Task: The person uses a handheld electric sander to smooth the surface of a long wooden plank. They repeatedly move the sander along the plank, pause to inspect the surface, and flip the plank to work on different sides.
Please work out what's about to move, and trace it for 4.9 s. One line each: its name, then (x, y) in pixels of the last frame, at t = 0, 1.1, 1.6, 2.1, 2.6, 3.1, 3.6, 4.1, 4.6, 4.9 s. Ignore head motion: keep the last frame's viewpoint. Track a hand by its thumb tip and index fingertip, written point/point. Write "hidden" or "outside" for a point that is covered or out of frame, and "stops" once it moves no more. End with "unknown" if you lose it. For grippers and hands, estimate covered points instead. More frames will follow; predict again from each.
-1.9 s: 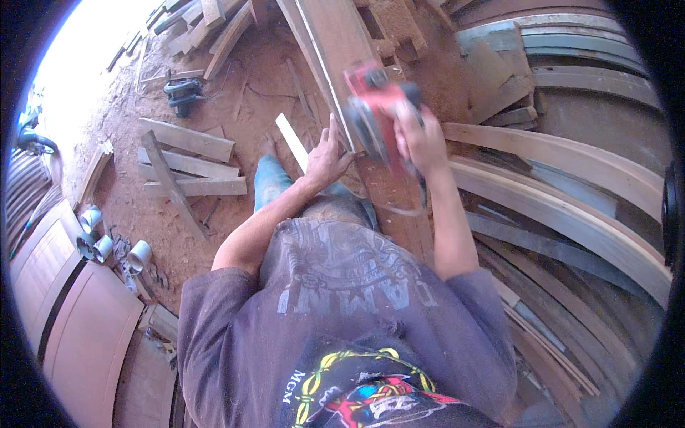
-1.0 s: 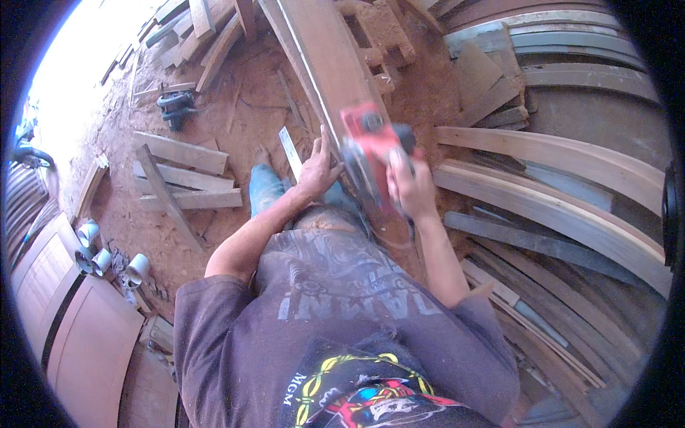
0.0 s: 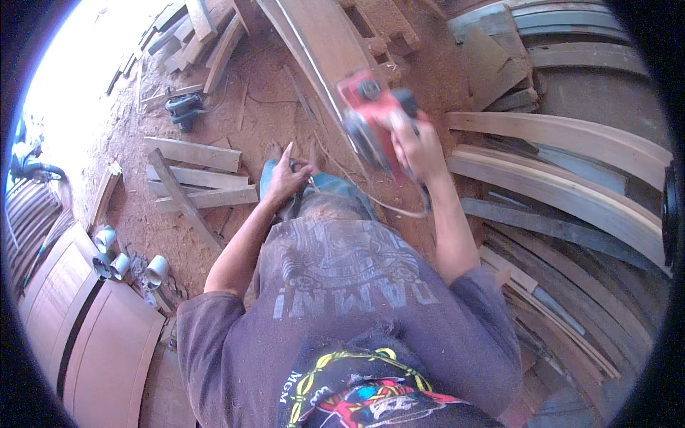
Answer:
red electric hand planer (sander): (378, 120) (409, 192) (401, 185) (341, 59) (405, 202) (402, 227) (406, 224) (407, 221) (408, 215) (406, 208)
long wooden plank: (330, 37) (330, 37) (330, 37) (330, 37) (326, 32) (353, 55) (337, 49) (297, 58) (308, 61) (305, 90)
metal try square: (296, 177) (344, 122) (359, 126) (235, 126) outside (344, 5) (235, 44) (272, 172) (314, 178) (275, 193)
left hand: (311, 168)/(290, 142) (298, 132)/(305, 118) (321, 139)/(327, 131) (199, 146)/(206, 142) (286, 49)/(310, 22) (337, 86)/(376, 47) (245, 79)/(231, 64) (293, 155)/(286, 151) (335, 164)/(333, 158) (284, 164)/(288, 151)
right hand: (395, 117)/(396, 142) (422, 202)/(408, 214) (403, 202)/(397, 200) (332, 47)/(334, 48) (413, 215)/(406, 225) (408, 238)/(397, 244) (412, 231)/(402, 235) (417, 230)/(406, 239) (417, 223)/(406, 230) (412, 218)/(404, 220)

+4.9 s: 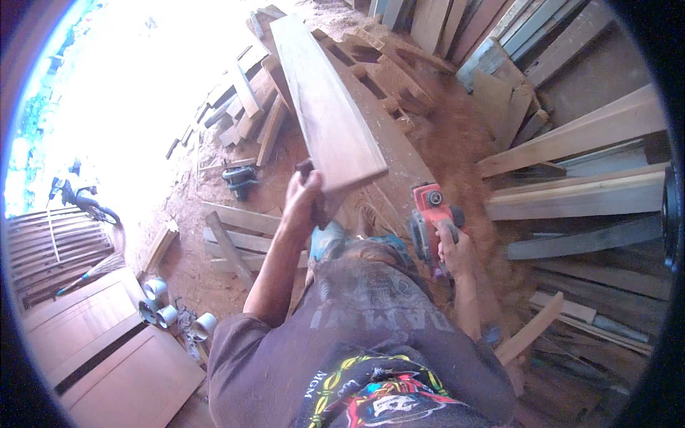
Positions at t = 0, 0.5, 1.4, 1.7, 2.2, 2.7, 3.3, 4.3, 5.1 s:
red electric hand planer (sander): (436, 220) (433, 216) (435, 219) (433, 214) (435, 213) (433, 217) (435, 218) (413, 208) (393, 191)
long wooden plank: (326, 107) (260, 49) (291, 34) (289, 39) (303, 32) (313, 118) (354, 128) (333, 112) (333, 112)
metal try square: (317, 198) (268, 151) (286, 130) (282, 133) (311, 104) (320, 212) (353, 220) (371, 222) (370, 222)
left hand: (322, 170)/(325, 169) (243, 96)/(259, 91) (283, 72)/(290, 67) (293, 77)/(300, 69) (343, 51)/(330, 55) (336, 169)/(336, 171) (360, 192)/(367, 189) (364, 184)/(381, 190) (368, 188)/(376, 193)
right hand: (442, 226)/(438, 235) (439, 220)/(436, 227) (441, 218)/(438, 232) (442, 216)/(438, 229) (446, 214)/(442, 227) (447, 220)/(440, 230) (445, 231)/(439, 246) (431, 213)/(431, 230) (410, 194)/(414, 216)

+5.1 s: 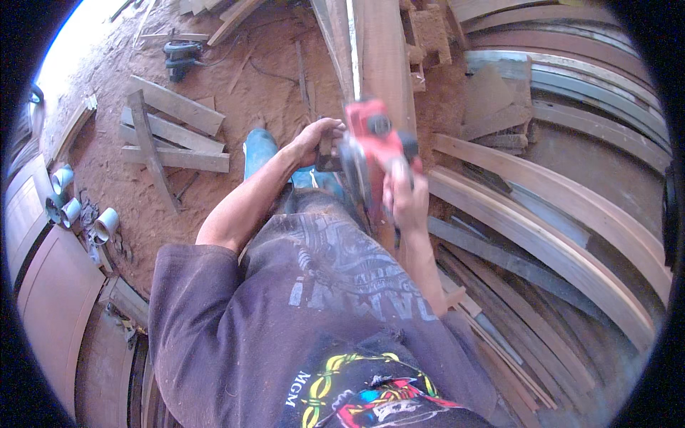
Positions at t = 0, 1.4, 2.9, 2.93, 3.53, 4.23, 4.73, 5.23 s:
red electric hand planer (sander): (379, 148) (389, 69) (378, 99) (375, 115) (393, 105) (398, 61) (406, 213) (405, 190)
metal try square: (324, 157) (323, 142) (320, 152) (321, 152) (317, 132) (325, 144) (304, 153) (307, 158)
left hand: (338, 119)/(344, 129) (342, 129)/(343, 129) (332, 121)/(340, 127) (332, 121)/(339, 128) (335, 125)/(341, 122) (340, 138)/(346, 128) (334, 134)/(326, 133) (341, 142)/(343, 134)
right hand: (398, 163)/(388, 184) (416, 54)/(393, 67) (401, 88)/(393, 110) (398, 111)/(391, 128) (419, 97)/(404, 121) (420, 41)/(405, 68) (423, 222)/(405, 233) (420, 201)/(403, 210)

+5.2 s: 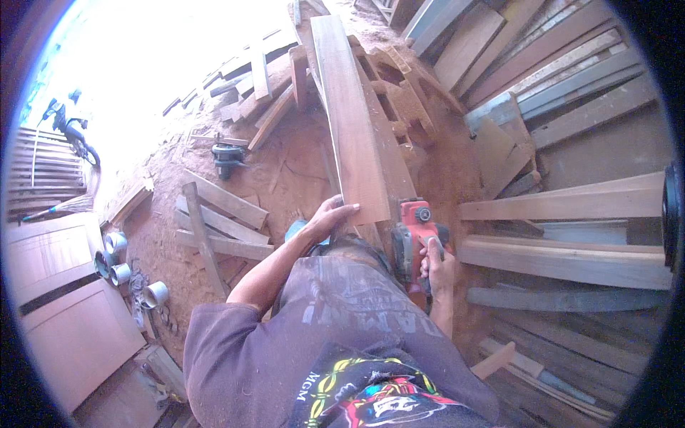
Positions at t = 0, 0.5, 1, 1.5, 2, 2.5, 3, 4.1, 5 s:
red electric hand planer (sander): (420, 235) (415, 231) (414, 230) stops
long wooden plank: (350, 118) (384, 61) (386, 37) (387, 36) (367, 38) (358, 40) (332, 45) (354, 38) (349, 116)
metal try square: (334, 223) (360, 142) (369, 114) (367, 111) (339, 109) (330, 112) (313, 118) (328, 114) (319, 215)
left hand: (357, 204)/(361, 201) (395, 118)/(384, 102) (406, 65)/(388, 69) (403, 62)/(390, 65) (353, 69)/(361, 71) (342, 63)/(352, 62) (312, 66)/(327, 67) (339, 64)/(350, 64) (345, 190)/(346, 188)
right hand: (433, 240)/(423, 255) (429, 234)/(421, 249) (425, 233)/(418, 247) (421, 232)/(415, 245) (417, 231)/(411, 245) (415, 231)/(408, 241) (413, 231)/(406, 240) (416, 230)/(409, 241) (421, 235)/(412, 246)

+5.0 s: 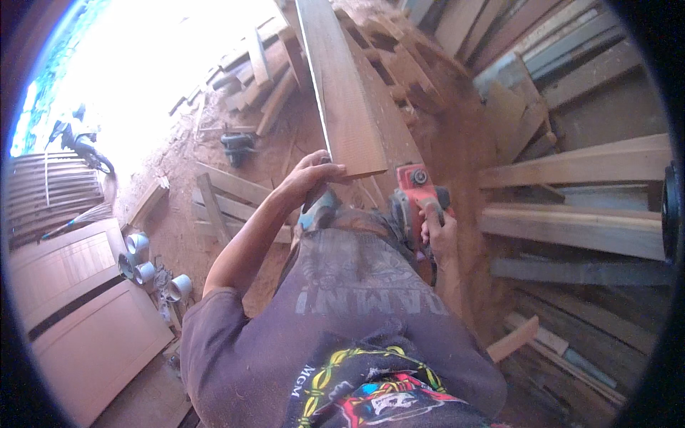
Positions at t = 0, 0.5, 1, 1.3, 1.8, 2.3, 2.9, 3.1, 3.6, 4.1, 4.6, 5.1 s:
red electric hand planer (sander): (418, 200) (411, 200) (357, 66) (373, 103) (362, 91) (390, 176) (346, 44) (356, 96) (422, 209) (417, 204) (408, 198) (411, 186)
long wooden plank: (340, 86) (350, 100) (354, 89) stops
metal try square: (318, 190) (325, 175) (332, 177) (331, 173) (348, 191) (344, 195) (337, 193) (317, 179) (291, 107) (371, 146) (346, 69) (355, 87)
left hand: (342, 162)/(345, 160) (365, 192)/(365, 188) (374, 199)/(370, 190) (371, 194)/(370, 187) (360, 191)/(370, 183) (356, 192)/(370, 182) (350, 183)/(354, 184) (320, 169)/(326, 171) (256, 112)/(268, 104) (340, 152)/(347, 144) (317, 73)/(324, 66) (316, 88)/(322, 81)
right hand: (431, 205)/(423, 218) (424, 209)/(420, 224) (361, 45)/(363, 67) (383, 95)/(381, 113) (370, 70)/(367, 88) (405, 181)/(406, 203) (349, 21)/(344, 40) (367, 81)/(371, 106) (432, 216)/(421, 231) (425, 215)/(415, 225) (416, 208)/(412, 218) (422, 198)/(419, 213)

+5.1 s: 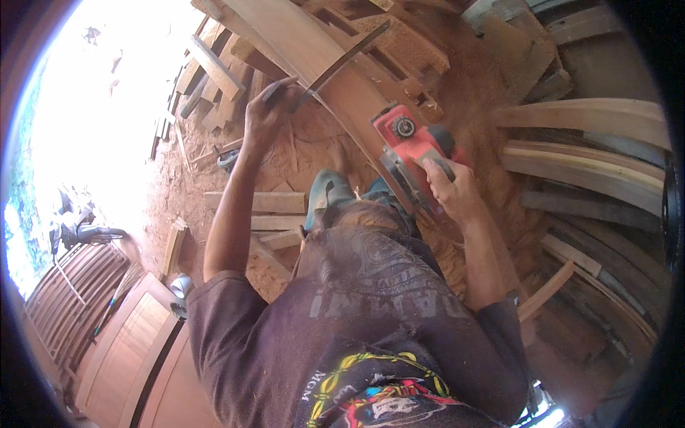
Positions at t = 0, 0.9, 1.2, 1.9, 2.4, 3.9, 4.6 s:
red electric hand planer (sander): (415, 152) (397, 132) (339, 63) (354, 99) (441, 177) (429, 168) (449, 185)
long wooden plank: (337, 80) (337, 80) (337, 80) (337, 80) (337, 80) (326, 57) (302, 81)
metal try square: (326, 75) (272, 17) (240, 48) (250, 145) (366, 134) (352, 166) (329, 193)
left hand: (290, 93)/(291, 82) (242, 35)/(247, 30) (213, 74)/(214, 68) (229, 170)/(231, 163) (335, 149)/(337, 140) (367, 144)/(363, 147) (333, 165)/(328, 152)
right hand: (430, 163)/(430, 172) (415, 139)/(415, 149) (348, 54)/(359, 80) (361, 90)/(374, 108) (452, 184)/(446, 197) (447, 165)/(442, 181) (454, 169)/(462, 167)

